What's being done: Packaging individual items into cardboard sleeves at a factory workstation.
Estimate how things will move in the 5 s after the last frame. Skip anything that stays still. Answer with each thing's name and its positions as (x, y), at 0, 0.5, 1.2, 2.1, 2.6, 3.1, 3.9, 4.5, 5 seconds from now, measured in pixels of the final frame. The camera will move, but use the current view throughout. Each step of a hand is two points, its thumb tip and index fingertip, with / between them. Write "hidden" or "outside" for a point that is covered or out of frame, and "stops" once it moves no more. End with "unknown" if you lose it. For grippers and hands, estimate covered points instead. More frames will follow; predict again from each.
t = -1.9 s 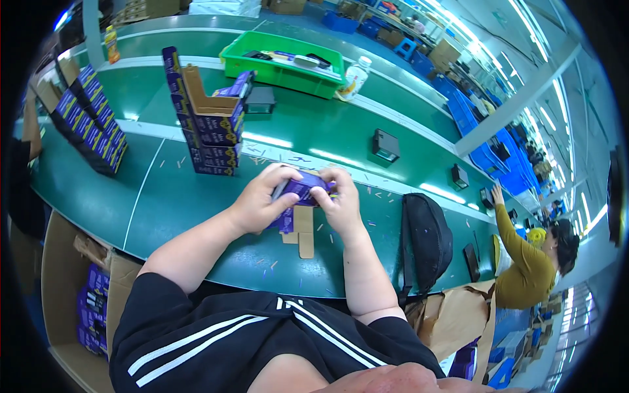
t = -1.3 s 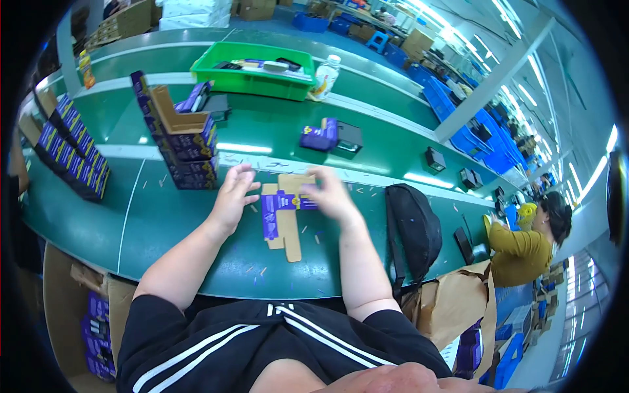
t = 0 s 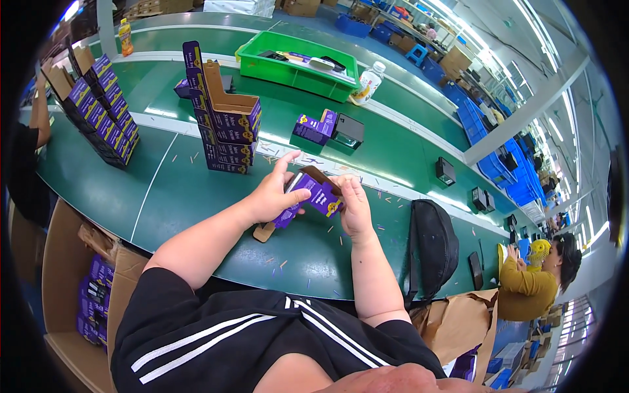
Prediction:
purple cardboard box: (309, 195) (304, 197) (297, 192) (319, 187) (249, 96) stops
left hand: (304, 191)/(298, 155) (302, 193)/(306, 165) (303, 193)/(308, 176) (296, 180)/(299, 171) (293, 254)/(292, 260) (296, 266)/(305, 253) (71, 311)/(71, 318) (72, 300)/(68, 308) (64, 318)/(63, 323)
right hand: (336, 188)/(335, 178) (325, 196)/(319, 183) (318, 193)/(320, 185) (351, 184)/(346, 186) (323, 242)/(314, 247) (277, 341)/(258, 332) (172, 279)/(171, 274) unknown

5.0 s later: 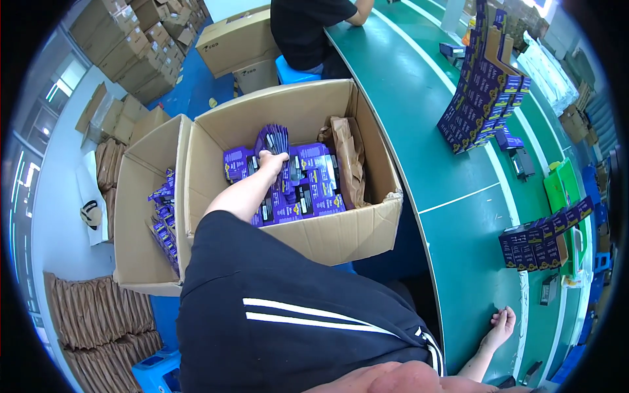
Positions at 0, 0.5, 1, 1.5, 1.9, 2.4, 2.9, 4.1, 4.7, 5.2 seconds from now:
stack of flat purple box blanks: (273, 149) (543, 310) (532, 360) (534, 348) (527, 351) stops
left hand: (285, 158)/(270, 156) (520, 378)/(544, 321) (540, 359)/(536, 350) (544, 347)/(554, 333) (562, 347)/(565, 337) (562, 349)/(573, 333) (558, 343)/(568, 328) (560, 345)/(567, 339) (558, 350)/(566, 345) (567, 326)/(572, 316)
right hand: (507, 312)/(507, 307) (550, 334)/(564, 293) (549, 358)/(551, 352) (546, 352)/(550, 348) (562, 352)/(567, 351) (558, 351)/(558, 350) (562, 349)/(562, 346) (558, 347)/(564, 345) (556, 351)/(561, 348) (560, 349)/(558, 347)

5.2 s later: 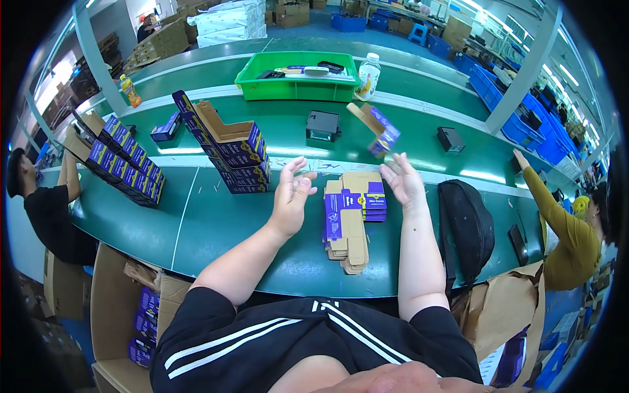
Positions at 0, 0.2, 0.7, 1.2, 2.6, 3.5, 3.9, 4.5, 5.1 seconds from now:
purple cardboard box: (377, 131) (234, 120) stops
purple cardboard box: hidden hidden (317, 210) (310, 200) (303, 200) (316, 198) (399, 148) (301, 130) (301, 130)
purple cardboard box: hidden hidden hidden hidden hidden hidden hidden (345, 203) (328, 193)
left hand: (304, 178)/(301, 158) (312, 183)/(310, 164) (322, 202)/(329, 179) (315, 199)/(305, 168) (318, 208)/(317, 189) (324, 215)/(327, 195) (306, 183)/(304, 162) (319, 190)/(316, 170) (322, 200)/(316, 166)
right hand: (398, 160)/(395, 159) (373, 179)/(379, 169) (341, 210)/(350, 192) (344, 194)/(345, 183) (337, 200)/(337, 189) (344, 200)/(345, 189) (410, 161)/(406, 160) (355, 206)/(366, 192) (347, 192)/(351, 180)

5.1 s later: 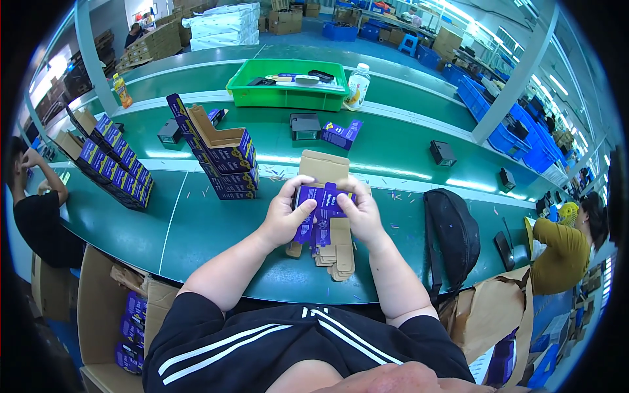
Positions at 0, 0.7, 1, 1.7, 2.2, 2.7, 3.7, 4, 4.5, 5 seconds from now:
purple cardboard box: (319, 198) (310, 215) (304, 214) (301, 203) (313, 202) (353, 157) (239, 123) stops
purple cardboard box: hidden hidden hidden hidden hidden hidden (313, 206) (308, 200) (311, 212) (301, 213)
left hand: (313, 205)/(308, 172) (311, 215)/(310, 181) (305, 211)/(309, 189) (308, 215)/(308, 198) (315, 220)/(318, 201) (285, 182)/(284, 167) (314, 213)/(318, 186) (308, 209)/(298, 171) (311, 216)/(301, 170) (305, 210)/(306, 180)
right hand: (338, 198)/(342, 186) (342, 202)/(335, 193) (333, 211)/(327, 198) (324, 209)/(323, 202) (331, 206)/(334, 203) (371, 173)/(371, 170) (327, 211)/(336, 191) (326, 207)/(328, 186) (339, 199)/(335, 189) (332, 210)/(328, 193)

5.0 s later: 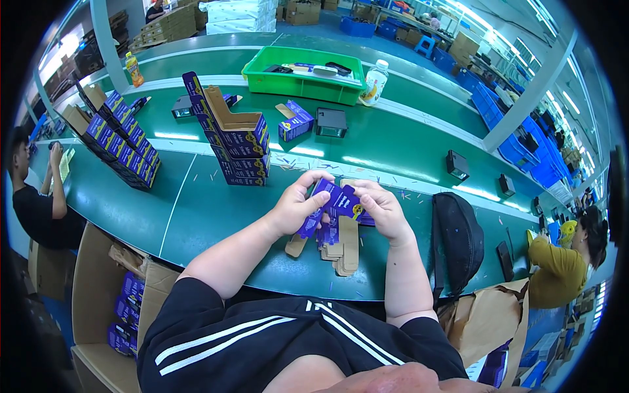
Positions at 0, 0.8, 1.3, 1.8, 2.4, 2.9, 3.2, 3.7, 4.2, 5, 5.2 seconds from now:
purple cardboard box: (329, 203) (334, 191) (388, 153) (403, 135) stops
purple cardboard box: hidden hidden hidden (360, 203) (405, 183) (363, 186) (340, 199) (332, 195) (336, 185) (400, 156) (411, 148)
left hand: (327, 202)/(329, 171) (334, 211)/(337, 189) (328, 186)/(317, 153) (330, 192)/(327, 164) (353, 196)/(353, 172) (334, 193)/(326, 161) (331, 204)/(327, 164) (328, 200)/(333, 179) (333, 206)/(336, 186) (309, 174)/(307, 154) (317, 183)/(314, 161)
right hand: (353, 204)/(351, 186) (347, 205)/(353, 193) (404, 168)/(403, 167) (363, 205)/(370, 189) (365, 197)/(378, 182) (366, 188)/(365, 181) (362, 190)/(357, 182) (351, 202)/(346, 192) (348, 200)/(348, 191) (415, 173)/(411, 172) (424, 175)/(419, 174)

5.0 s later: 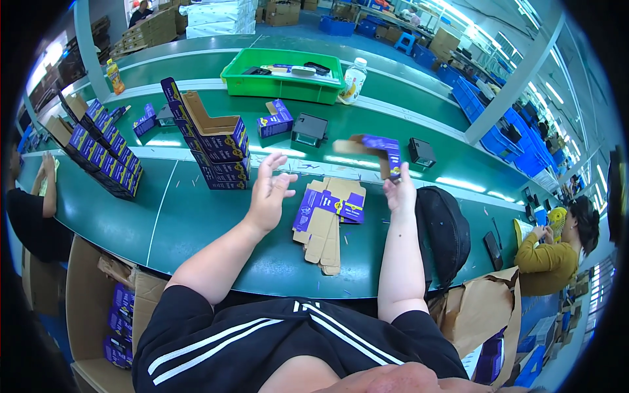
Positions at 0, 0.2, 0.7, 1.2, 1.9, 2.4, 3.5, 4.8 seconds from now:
purple cardboard box: (376, 152) (388, 143) (388, 143) (388, 143) (388, 143) (388, 143) (388, 143) hidden
purple cardboard box: hidden hidden (321, 204) (312, 192) (313, 201) (312, 201) (311, 189) (114, 160)
left hand: (285, 175)/(283, 155) (294, 183)/(291, 161) (298, 188)/(293, 166) (303, 194)/(296, 164) (306, 203)/(296, 160) (307, 204)/(309, 171) (311, 206)/(312, 185) (99, 181)/(107, 152)
right hand: (396, 168)/(392, 167) (405, 170)/(400, 169) (337, 213)/(347, 199) (328, 203)/(335, 185) (344, 191)/(340, 182) (337, 199)/(328, 185) (329, 197)/(329, 190) (122, 185)/(128, 152)

